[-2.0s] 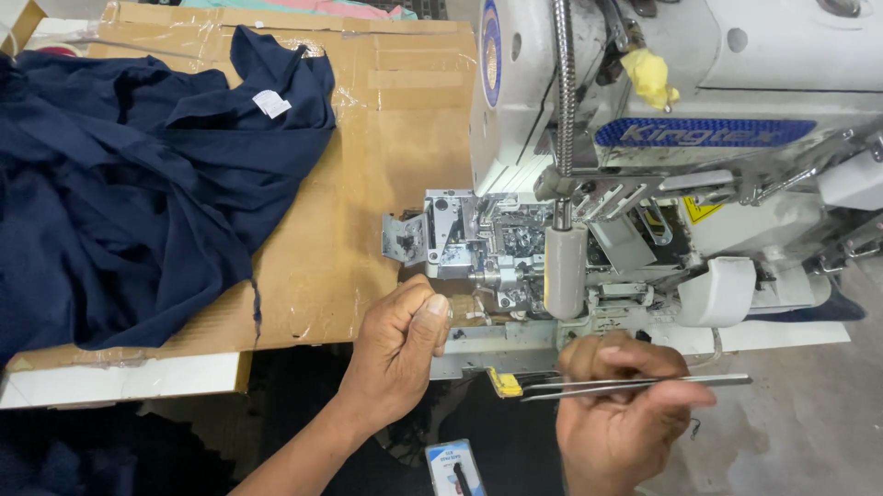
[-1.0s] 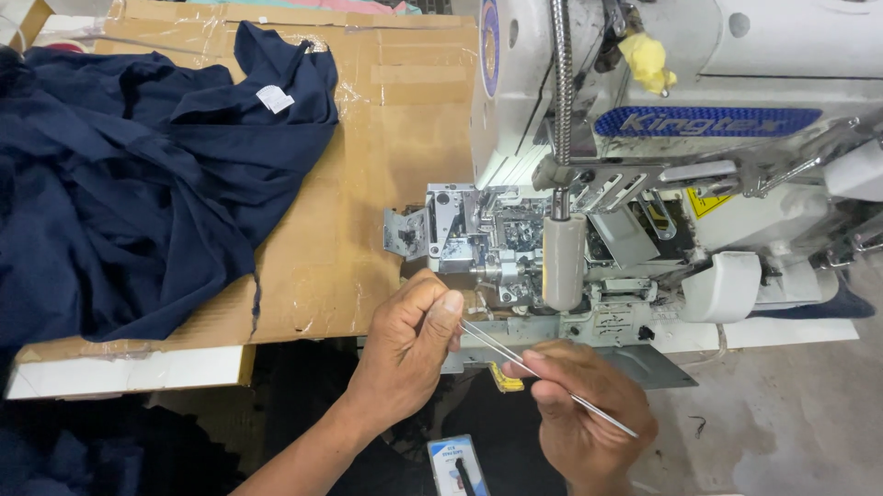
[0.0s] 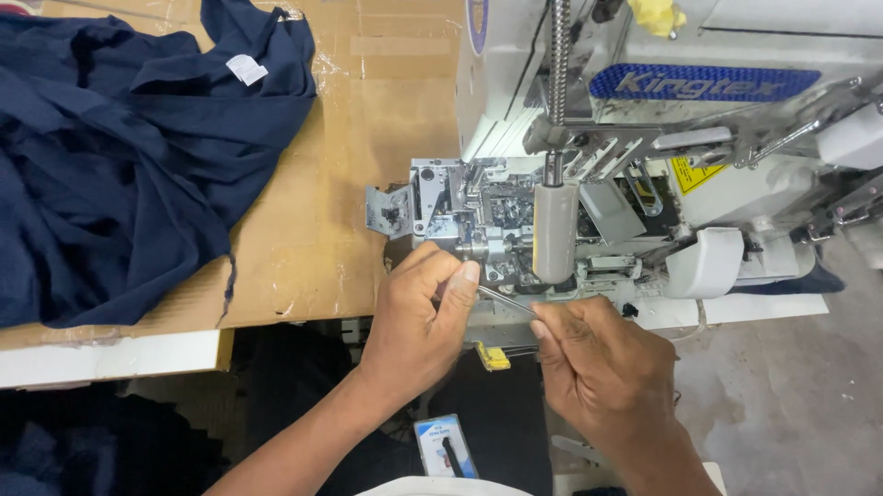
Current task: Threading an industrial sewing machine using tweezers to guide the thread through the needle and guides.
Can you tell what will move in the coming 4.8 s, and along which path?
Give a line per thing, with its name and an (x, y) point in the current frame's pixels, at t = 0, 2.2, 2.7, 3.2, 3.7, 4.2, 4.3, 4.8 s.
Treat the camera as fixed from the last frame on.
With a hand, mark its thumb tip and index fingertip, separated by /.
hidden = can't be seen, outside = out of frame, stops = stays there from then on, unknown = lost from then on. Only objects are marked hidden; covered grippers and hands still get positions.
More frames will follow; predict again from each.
metal tweezers: (524, 310) hidden (504, 315) (501, 318) (542, 241) (522, 214) (516, 208) (503, 203)
left hand: (471, 268)/(450, 308) (450, 272)/(454, 333) (450, 282)/(451, 334) (454, 291)/(453, 318) (388, 277)/(416, 283) (370, 251)/(382, 256) (379, 235)/(386, 238) (430, 204)/(442, 194)
right hand: (542, 323)/(536, 303) (878, 377)/(880, 361) (515, 329)/(522, 317) (515, 324)/(523, 327) (608, 246)/(600, 271) (549, 206)/(545, 223) (532, 199)/(536, 213) (512, 198)/(514, 204)

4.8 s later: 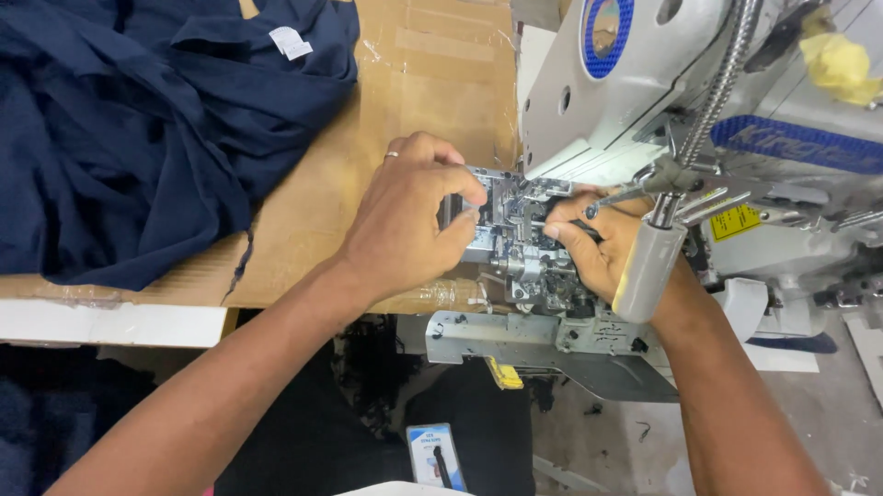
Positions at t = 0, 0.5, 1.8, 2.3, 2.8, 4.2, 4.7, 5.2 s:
metal tweezers: (541, 223) hidden hidden hidden hidden (580, 265) (582, 257) (570, 235)
left hand: (468, 213)/(481, 205) (463, 208)/(485, 209) (434, 200)/(449, 216) (501, 207)/(492, 217) (106, 103)/(98, 127) unknown
right hand: (551, 220)/(551, 226) (542, 221)/(539, 222) (545, 223)/(542, 223) (548, 221)/(550, 211) (715, 331)/(716, 327) (587, 257)/(605, 273) (604, 247)/(623, 277) (588, 230)/(599, 249)

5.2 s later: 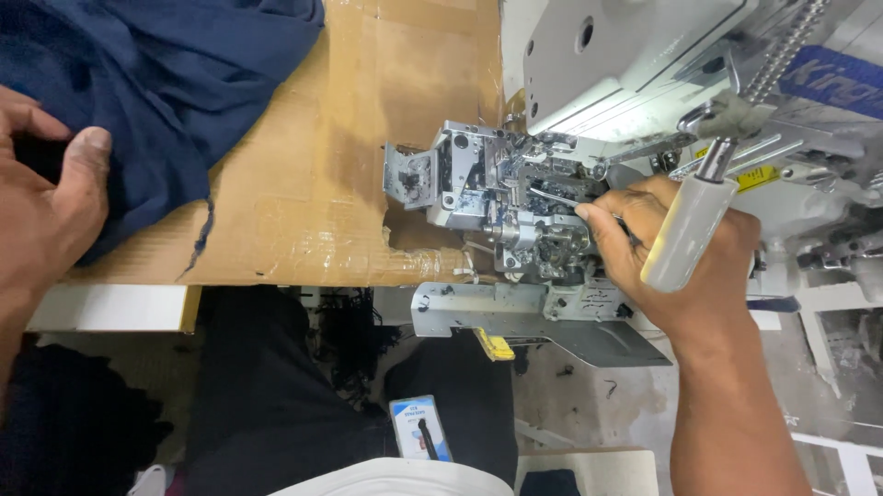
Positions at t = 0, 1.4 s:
left hand: (93, 134)/(54, 133) (448, 192)/(430, 176)
right hand: (589, 197)/(598, 217) (544, 184)/(539, 192)

